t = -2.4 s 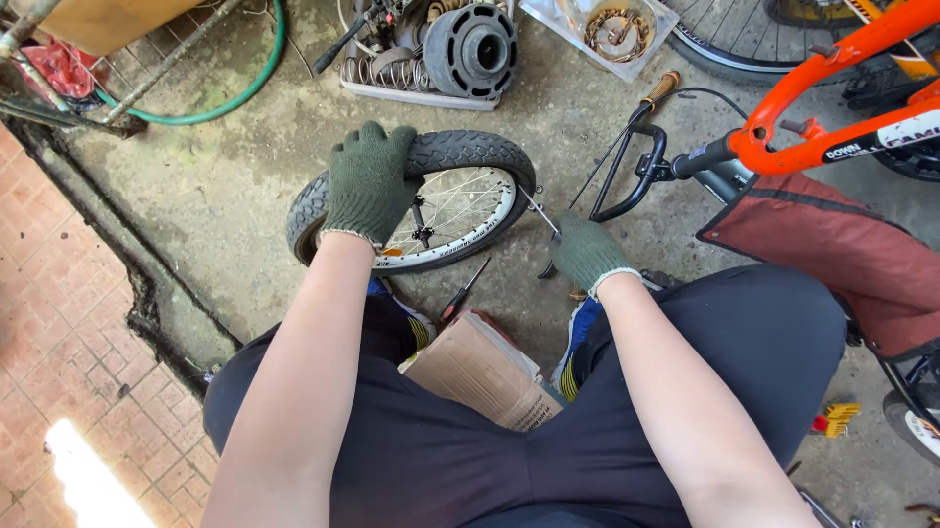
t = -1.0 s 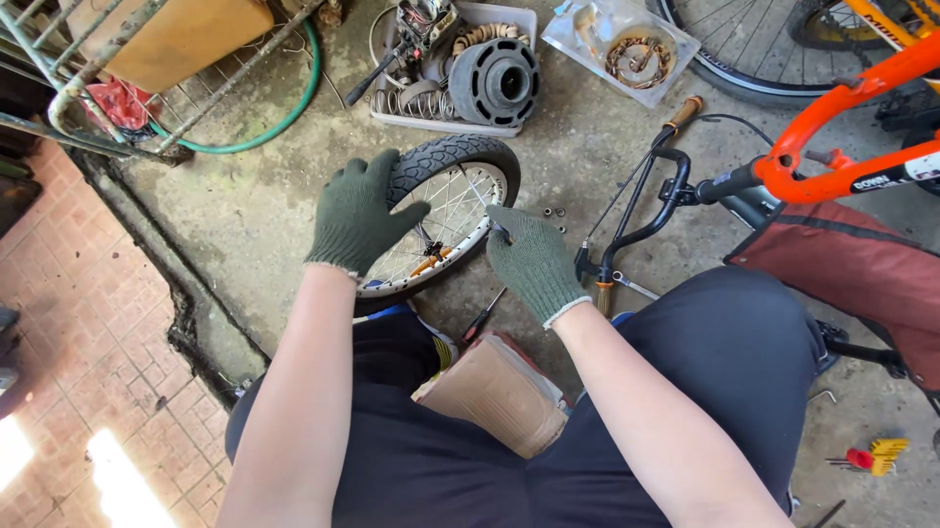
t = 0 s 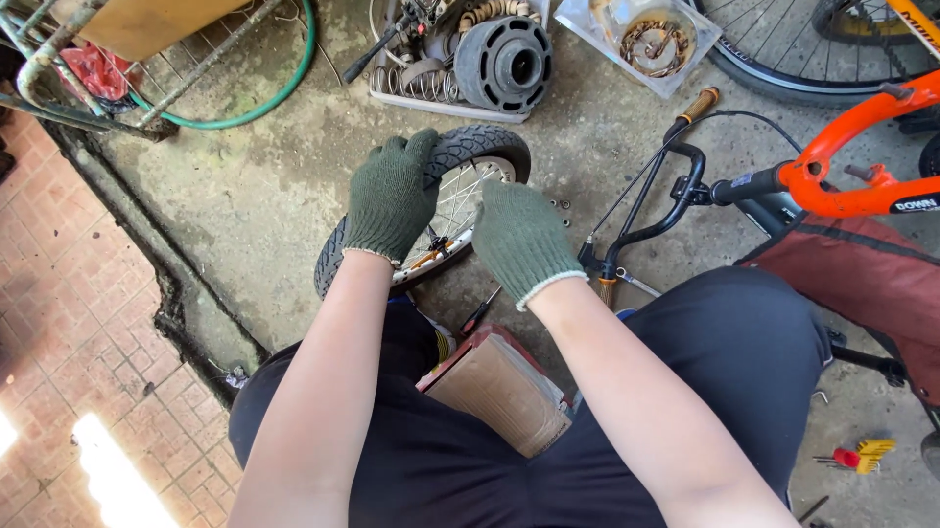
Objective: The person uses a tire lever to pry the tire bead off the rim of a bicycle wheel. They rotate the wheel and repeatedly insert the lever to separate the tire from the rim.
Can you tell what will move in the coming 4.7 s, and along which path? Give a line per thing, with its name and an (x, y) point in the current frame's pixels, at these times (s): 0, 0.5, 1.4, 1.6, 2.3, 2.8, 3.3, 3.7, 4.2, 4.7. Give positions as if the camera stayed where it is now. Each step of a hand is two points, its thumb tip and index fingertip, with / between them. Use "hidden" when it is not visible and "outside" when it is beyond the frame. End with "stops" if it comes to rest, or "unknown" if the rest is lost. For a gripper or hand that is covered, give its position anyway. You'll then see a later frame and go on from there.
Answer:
small bicycle wheel with black tire: (426, 216) (426, 222) (420, 223) (417, 225) (418, 221) (419, 222) (422, 226) (467, 204) (472, 198) (462, 202)
metal tire lever with dark handle: (483, 195) (472, 228) (551, 204) (560, 191) (555, 176) (555, 178) (562, 197) (554, 190) (558, 152) (535, 168)
left hand: (431, 182)/(428, 137) (449, 185)/(422, 151) (464, 175)/(437, 142) (463, 174)/(435, 147) (464, 173)/(437, 142) (462, 176)/(436, 145) (457, 201)/(456, 170) (462, 197)/(455, 146) (465, 187)/(462, 137) (456, 173)/(442, 127)
right hand: (480, 211)/(488, 203) (463, 248)/(465, 235) (557, 224)/(560, 224) (567, 201)/(576, 199) (565, 184)/(562, 176) (568, 184)/(562, 180) (580, 206)/(579, 206) (556, 211)/(575, 210) (564, 159)/(584, 162) (539, 183)/(553, 182)

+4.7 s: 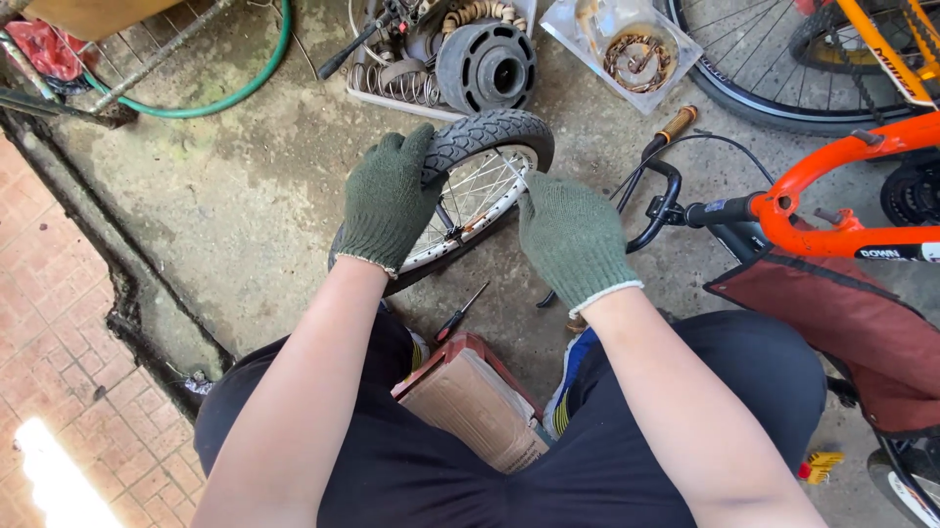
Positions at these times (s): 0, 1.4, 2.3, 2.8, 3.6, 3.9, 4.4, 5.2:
small bicycle wheel with black tire: (445, 207) (440, 207) (425, 214) (431, 218) (417, 209) stops
metal tire lever with dark handle: (521, 177) (487, 203) (469, 220) (487, 225) (524, 206) (541, 162) (519, 136) (499, 132)
left hand: (440, 177)/(425, 128) (442, 183)/(419, 143) (472, 137)/(439, 136) (454, 183)/(462, 123) (422, 162)/(438, 115) (422, 160)/(437, 113) (426, 161)/(437, 118) (426, 165)/(442, 119)
right hand: (525, 193)/(539, 192) (472, 234)/(475, 222) (473, 263)/(470, 227) (497, 256)/(493, 224) (532, 230)/(534, 226) (555, 170)/(568, 170) (537, 135)/(562, 147) (518, 138)/(522, 143)

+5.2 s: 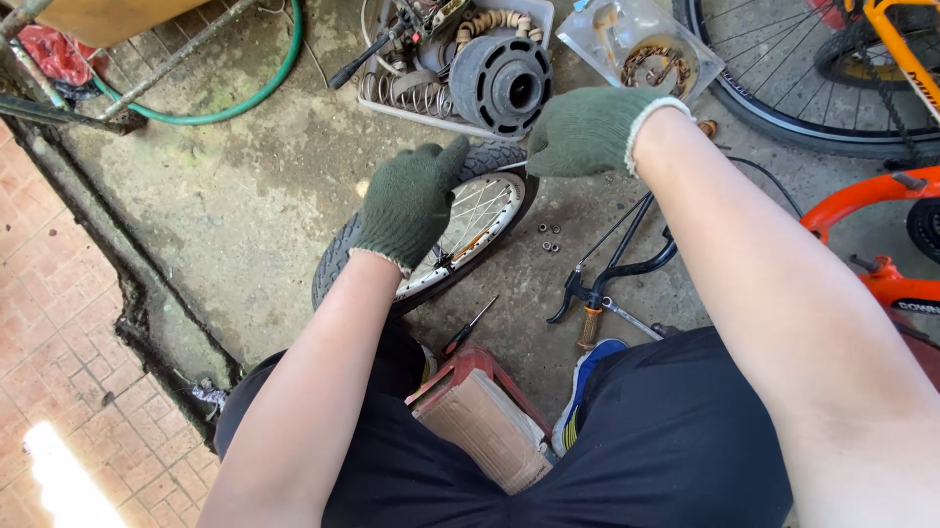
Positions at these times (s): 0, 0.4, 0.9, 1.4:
metal tire lever with dark handle: (519, 164) (499, 207) (477, 231) (466, 254)
left hand: (443, 192)/(460, 148) (437, 189)/(447, 145) (443, 181)/(452, 152) (466, 195)/(482, 163)
right hand: (539, 172)/(542, 174) (500, 220)/(518, 223) (458, 262)/(469, 242) (455, 280)/(460, 275)

